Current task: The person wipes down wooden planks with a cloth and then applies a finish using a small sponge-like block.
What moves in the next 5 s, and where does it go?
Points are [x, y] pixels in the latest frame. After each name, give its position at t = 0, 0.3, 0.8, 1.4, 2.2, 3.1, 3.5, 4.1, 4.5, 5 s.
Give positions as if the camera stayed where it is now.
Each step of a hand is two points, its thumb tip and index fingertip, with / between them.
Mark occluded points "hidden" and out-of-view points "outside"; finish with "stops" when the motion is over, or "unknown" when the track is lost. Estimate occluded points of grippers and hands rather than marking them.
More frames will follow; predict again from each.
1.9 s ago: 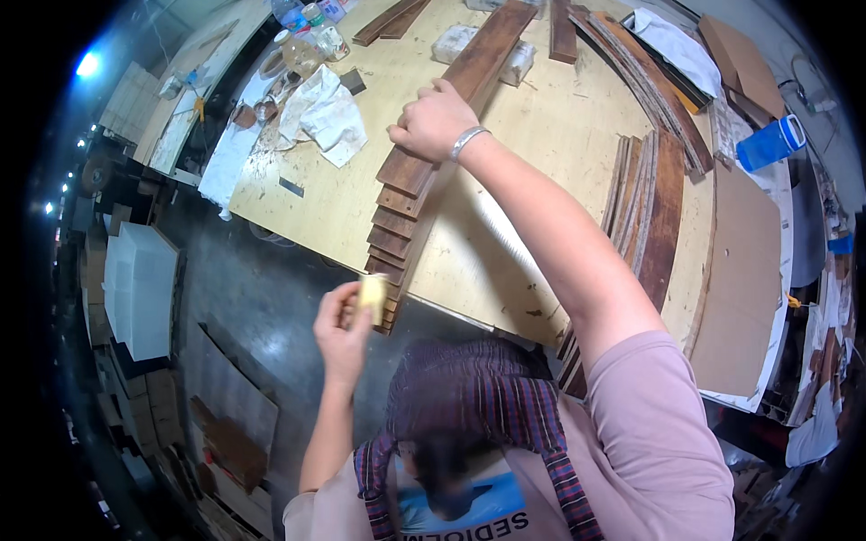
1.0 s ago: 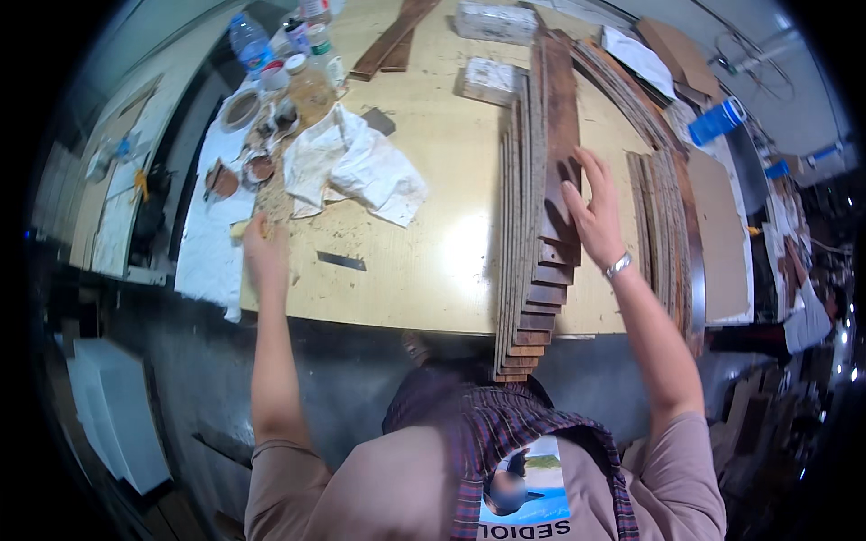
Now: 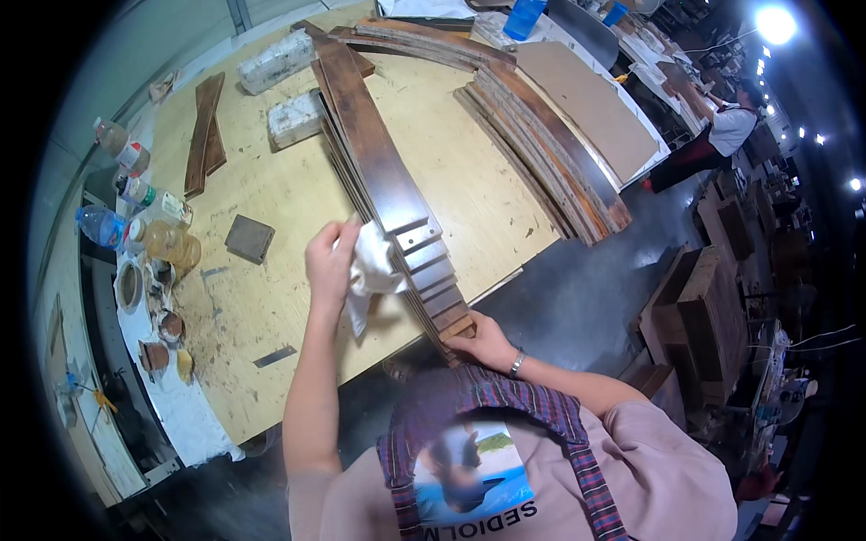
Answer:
white cloth: [372, 270] [377, 254] [423, 340] [297, 183] [251, 220] [294, 219] [517, 243] [293, 108] [432, 185] [489, 315]
brown wooden plank: [369, 139] [369, 139] [389, 181] [398, 279] [380, 245] [463, 113] [473, 109] [448, 223] [443, 126] [547, 291]
left hand: [355, 222]/[357, 245] [377, 205]/[380, 221] [410, 294]/[409, 302] [331, 209]/[331, 174] [252, 215]/[265, 199] [308, 238]/[273, 207] [490, 309]/[510, 281] [272, 128]/[272, 90] [469, 219]/[459, 199] [473, 345]/[469, 326]
right hand: [448, 339]/[451, 322] [439, 329]/[446, 320] [451, 255]/[433, 262] [486, 333]/[465, 347] [520, 308]/[485, 316] [522, 181]/[453, 192] [522, 143]/[474, 152] [545, 251]/[499, 295] [503, 265]/[496, 265] [579, 295]/[561, 260]

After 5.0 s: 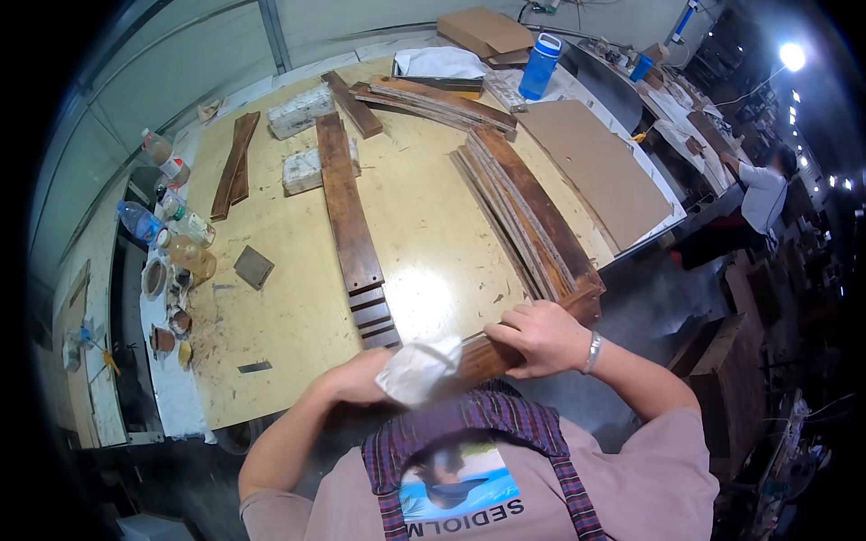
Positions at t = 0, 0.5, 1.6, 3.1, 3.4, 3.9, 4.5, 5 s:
white cloth: [418, 371] [312, 349] [370, 383] [446, 328] [230, 218] [350, 228] [273, 148] [402, 284]
brown wooden plank: [476, 357] [522, 187] [543, 202] stops
brown wooden plank: [346, 203] [346, 203] [336, 204] [335, 243] [360, 308] [427, 233] [378, 297] [446, 189]
left hand: [404, 394]/[408, 378] [329, 366]/[324, 334] [389, 393]/[383, 375] [414, 302]/[432, 274] [228, 218]/[237, 213] [364, 226]/[371, 213] [254, 170]/[260, 145] [385, 292]/[397, 270]
right hand: [518, 365]/[495, 328] [572, 261]/[588, 235] [375, 273]/[385, 264] [436, 338]/[433, 303] [484, 387]/[486, 339] [483, 310]/[443, 312] [464, 327]/[429, 368] [486, 229]/[441, 252]

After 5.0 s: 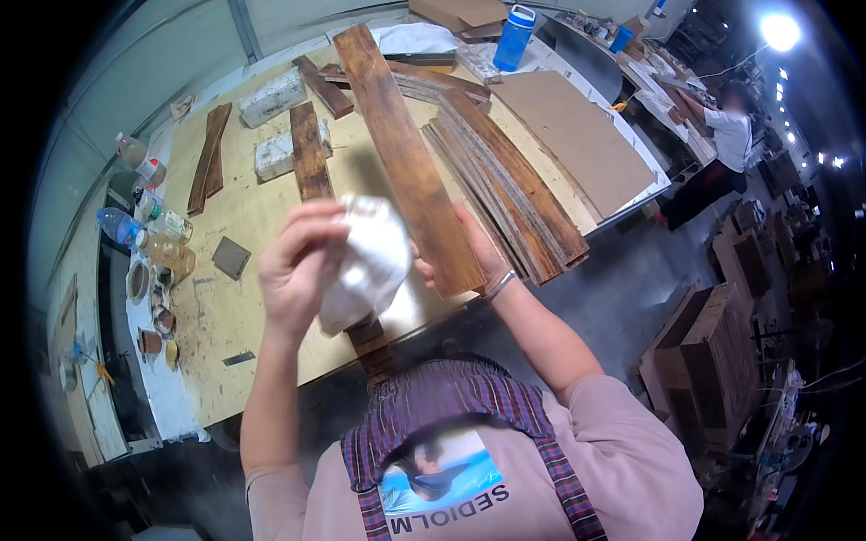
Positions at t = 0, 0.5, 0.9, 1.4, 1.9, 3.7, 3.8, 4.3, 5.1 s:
white cloth: [365, 260] [342, 258] [352, 295] [439, 338] [379, 309] [396, 349] [393, 347] [368, 360] [220, 224]
brown wooden plank: [409, 160] [394, 170] [383, 177] [395, 161] [370, 234] [514, 166] stops
brown wooden plank: [311, 169] [311, 169] [311, 169] [311, 169] [311, 169] [311, 169] [311, 169] [309, 202] [340, 276]
left hand: [349, 270]/[359, 246] [388, 305]/[400, 291] [404, 309]/[398, 299] [435, 321]/[439, 324] [356, 247]/[355, 237] [378, 353]/[376, 343] [377, 354]/[375, 344] [346, 375]/[342, 364] [212, 250]/[210, 230]
right hand: [455, 199]/[409, 226] [444, 192]/[395, 214] [449, 206]/[397, 233] [454, 214]/[399, 243] [479, 284]/[439, 316] [477, 215]/[497, 183] [460, 220]/[478, 189] [334, 262]/[358, 225] [464, 369]/[464, 319]

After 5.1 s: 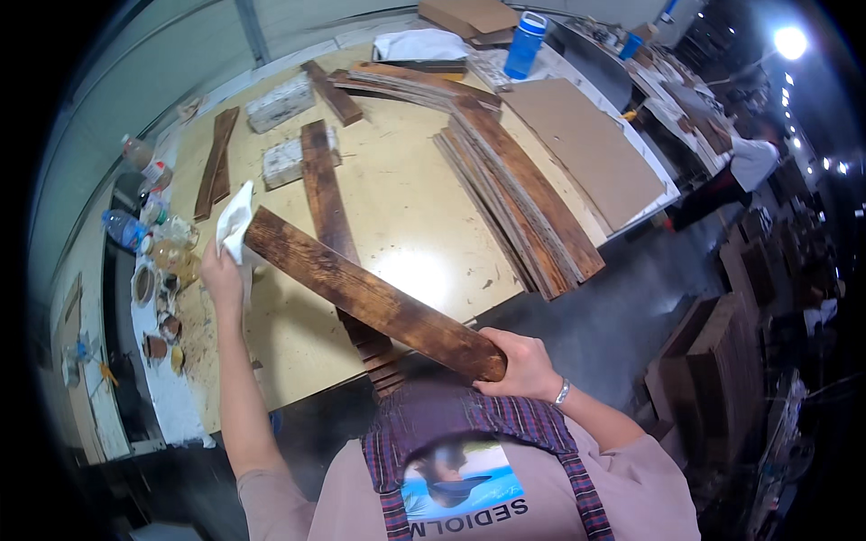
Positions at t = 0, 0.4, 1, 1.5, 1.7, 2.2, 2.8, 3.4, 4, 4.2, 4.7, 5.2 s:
yellow sponge block: [177, 358] [177, 358] [177, 358] [177, 358] [177, 358] [176, 358] [190, 317] [282, 432] [228, 365] [188, 286] [195, 248] [192, 276]
white cloth: [234, 223] [285, 277] stops
brown wooden plank: [368, 298] [376, 255] [376, 274] [388, 260] [379, 260] [308, 282] [264, 309] [272, 275] [270, 311] [267, 337] [293, 353] [287, 352]
left hand: [226, 250]/[225, 230] [293, 245]/[305, 237] [345, 265]/[348, 255] [361, 267]/[373, 256] [330, 308]/[336, 295] [194, 370]/[187, 364] [208, 326]/[196, 302] [318, 436]/[316, 414] [273, 361]/[255, 333] [208, 288]/[194, 267] [221, 259]/[208, 234] [223, 270]/[207, 246]
right hand: [477, 383]/[479, 334] [452, 364]/[463, 317] [435, 352]/[438, 338] [432, 317]/[427, 318] [432, 313]/[432, 317] [373, 330]/[371, 325] [327, 354]/[334, 358] [304, 283]/[306, 294] [324, 344]/[332, 351] [345, 390]/[355, 388] [350, 387]/[349, 406] [337, 375]/[343, 402]

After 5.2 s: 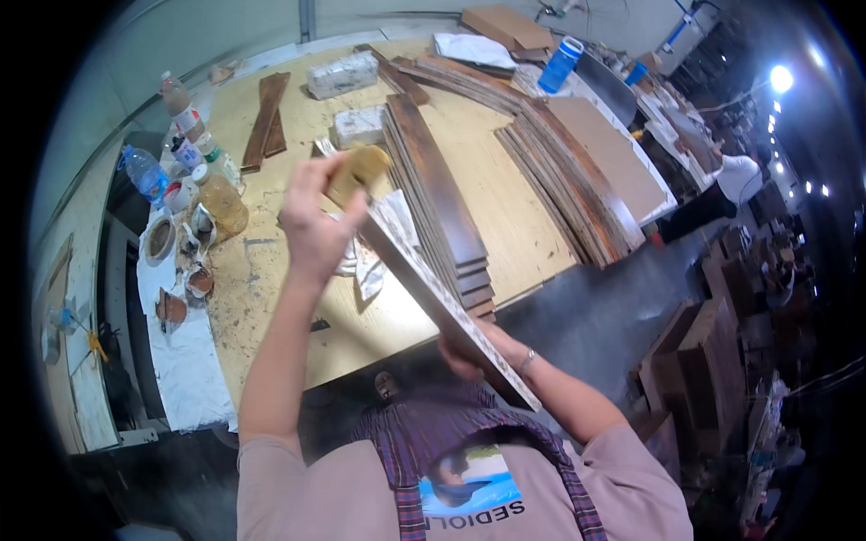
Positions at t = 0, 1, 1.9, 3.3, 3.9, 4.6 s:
yellow sponge block: [357, 174] [213, 335] [387, 277] [461, 228] [529, 107] [662, 221]
brown wooden plank: [426, 284] [454, 242] [575, 157] [591, 161] [605, 167] [602, 164]
left hand: [358, 192]/[346, 160] [211, 339]/[200, 329] [358, 303]/[348, 282] [417, 255]/[408, 235] [505, 110]/[496, 103] [606, 275]/[612, 251]
right hand: [450, 321]/[449, 352] [473, 309]/[470, 283] [581, 191]/[595, 184] [591, 188]/[606, 191] [616, 201]/[618, 193] [613, 197]/[616, 183]

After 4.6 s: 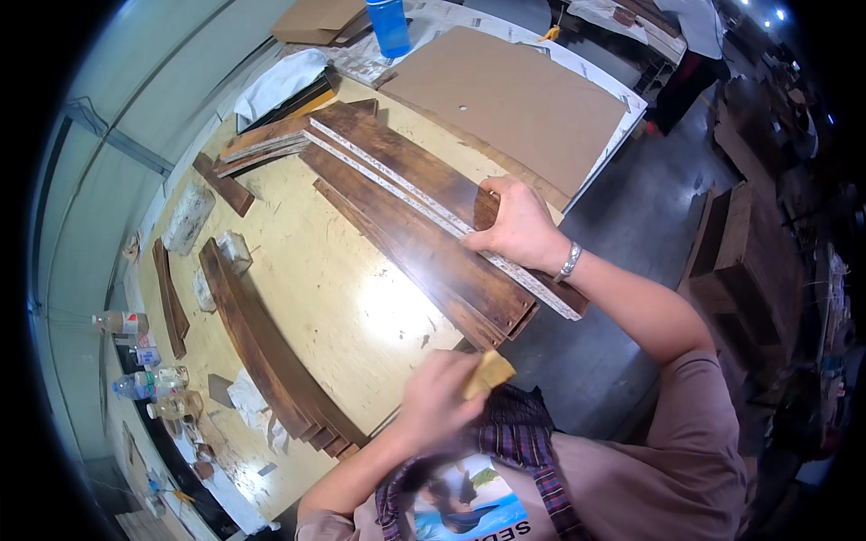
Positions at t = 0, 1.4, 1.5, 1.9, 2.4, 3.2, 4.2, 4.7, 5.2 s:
yellow sponge block: [489, 375] [300, 474] [302, 476] [294, 456] [291, 456] [303, 450] [321, 410] [355, 466] [270, 461]
brown wooden plank: [426, 212] hidden hidden hidden hidden hidden [256, 458] [256, 458] hidden
brown wooden plank: [436, 187] [425, 224] [425, 224] [425, 224] [425, 224] [414, 200] [328, 361] [377, 444] [420, 192]
left hand: [479, 389]/[477, 355] [304, 484]/[285, 467] [306, 485]/[287, 470] [294, 466]/[280, 447] [295, 467]/[278, 449] [304, 464]/[287, 442] [313, 425]/[319, 400] [350, 481]/[356, 451] [262, 473]/[269, 441]
right hand: [471, 240]/[486, 192] [290, 389]/[301, 347] [302, 378]/[310, 335] [295, 370]/[312, 346] [319, 359]/[313, 318] [459, 252]/[471, 212] [377, 447]/[375, 433] [437, 448]/[390, 419] [468, 256]/[490, 210]

